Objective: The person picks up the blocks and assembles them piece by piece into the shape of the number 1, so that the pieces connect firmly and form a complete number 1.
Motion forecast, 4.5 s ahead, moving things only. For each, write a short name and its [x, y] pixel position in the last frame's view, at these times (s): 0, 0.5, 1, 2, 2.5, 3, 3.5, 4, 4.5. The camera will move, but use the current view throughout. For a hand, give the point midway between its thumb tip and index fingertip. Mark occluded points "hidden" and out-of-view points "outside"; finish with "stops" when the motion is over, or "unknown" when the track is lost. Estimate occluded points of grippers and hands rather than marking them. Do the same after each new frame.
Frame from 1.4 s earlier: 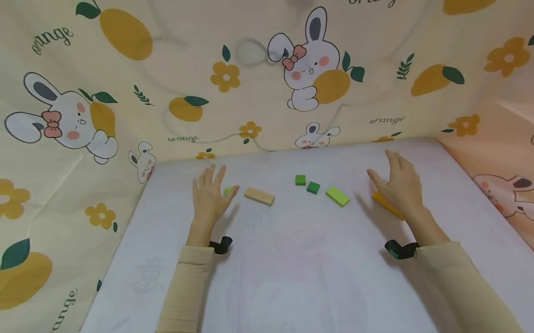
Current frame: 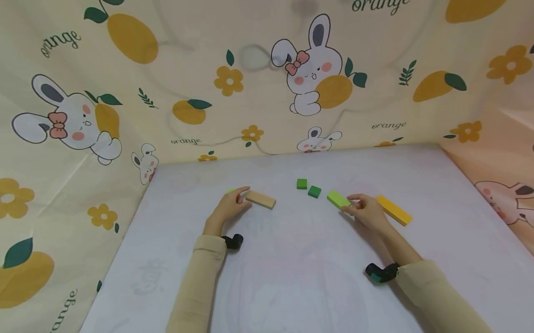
natural wood rectangular block: [261, 200] [262, 199] [261, 200] [266, 203] [275, 216] [282, 229] [289, 241] [294, 251] [298, 260]
left hand: [255, 196] [257, 196] [256, 198] [259, 206] [267, 218] [273, 231] [280, 242] [286, 253] [289, 260]

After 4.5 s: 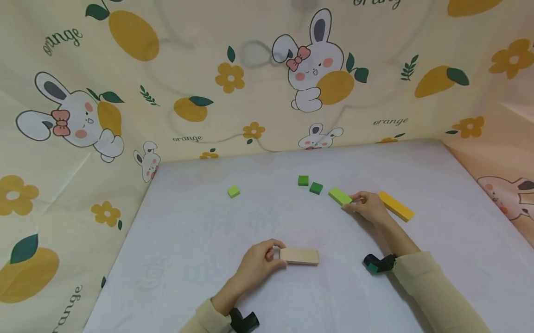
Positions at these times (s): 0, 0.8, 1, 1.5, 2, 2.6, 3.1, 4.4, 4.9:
light green rectangular block: [340, 197] [339, 198] [340, 198] [339, 197] [340, 199] [339, 203] [336, 210] [317, 230] [310, 233]
right hand: [351, 202] [349, 203] [348, 199] [346, 198] [347, 199] [345, 203] [344, 209] [325, 231] [317, 233]

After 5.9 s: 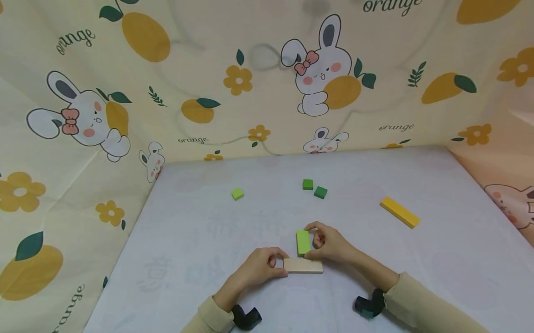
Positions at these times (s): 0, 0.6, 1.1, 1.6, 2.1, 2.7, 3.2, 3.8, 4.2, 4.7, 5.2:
right hand: [310, 243] [307, 246] [308, 246] [314, 243] [336, 232] [368, 217] [393, 214] [412, 212] [415, 216] [414, 220] [406, 228]

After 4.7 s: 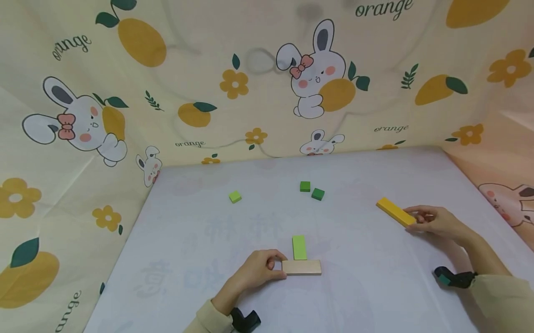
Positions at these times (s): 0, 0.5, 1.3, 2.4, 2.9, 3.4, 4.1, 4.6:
long yellow block: [396, 213] [387, 216] [386, 216] [385, 216] [382, 216] [375, 216] [364, 216] [356, 215]
right hand: [410, 220] [402, 228] [393, 214] [393, 216] [389, 216] [381, 217] [371, 217] [363, 217]

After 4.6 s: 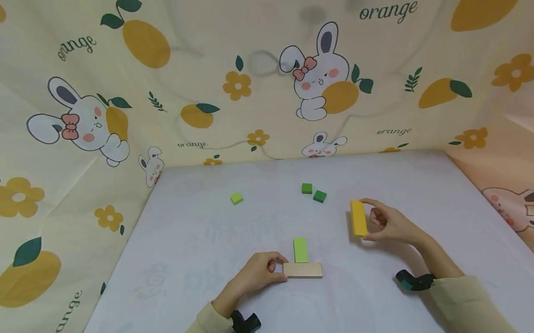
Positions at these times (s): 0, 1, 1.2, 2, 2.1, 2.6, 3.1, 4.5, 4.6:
long yellow block: [359, 218] [337, 220] [333, 220] [321, 218] [319, 218] [311, 218] [306, 219] [298, 222] [298, 223]
right hand: [365, 220] [343, 220] [340, 220] [327, 218] [326, 218] [318, 217] [312, 218] [305, 221] [304, 220]

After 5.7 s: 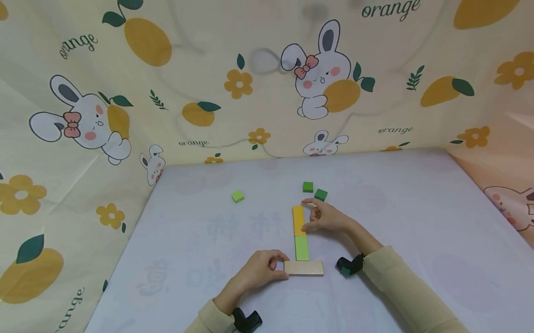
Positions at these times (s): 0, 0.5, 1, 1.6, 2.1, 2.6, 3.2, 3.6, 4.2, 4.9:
small dark green square block: [321, 194] [321, 194] [321, 194] [321, 195] [321, 195] [318, 196] [310, 198] [306, 198] [303, 198] [301, 199]
right hand: [307, 215] [318, 200] [326, 194] [325, 195] [325, 195] [322, 196] [313, 198] [310, 198] stops

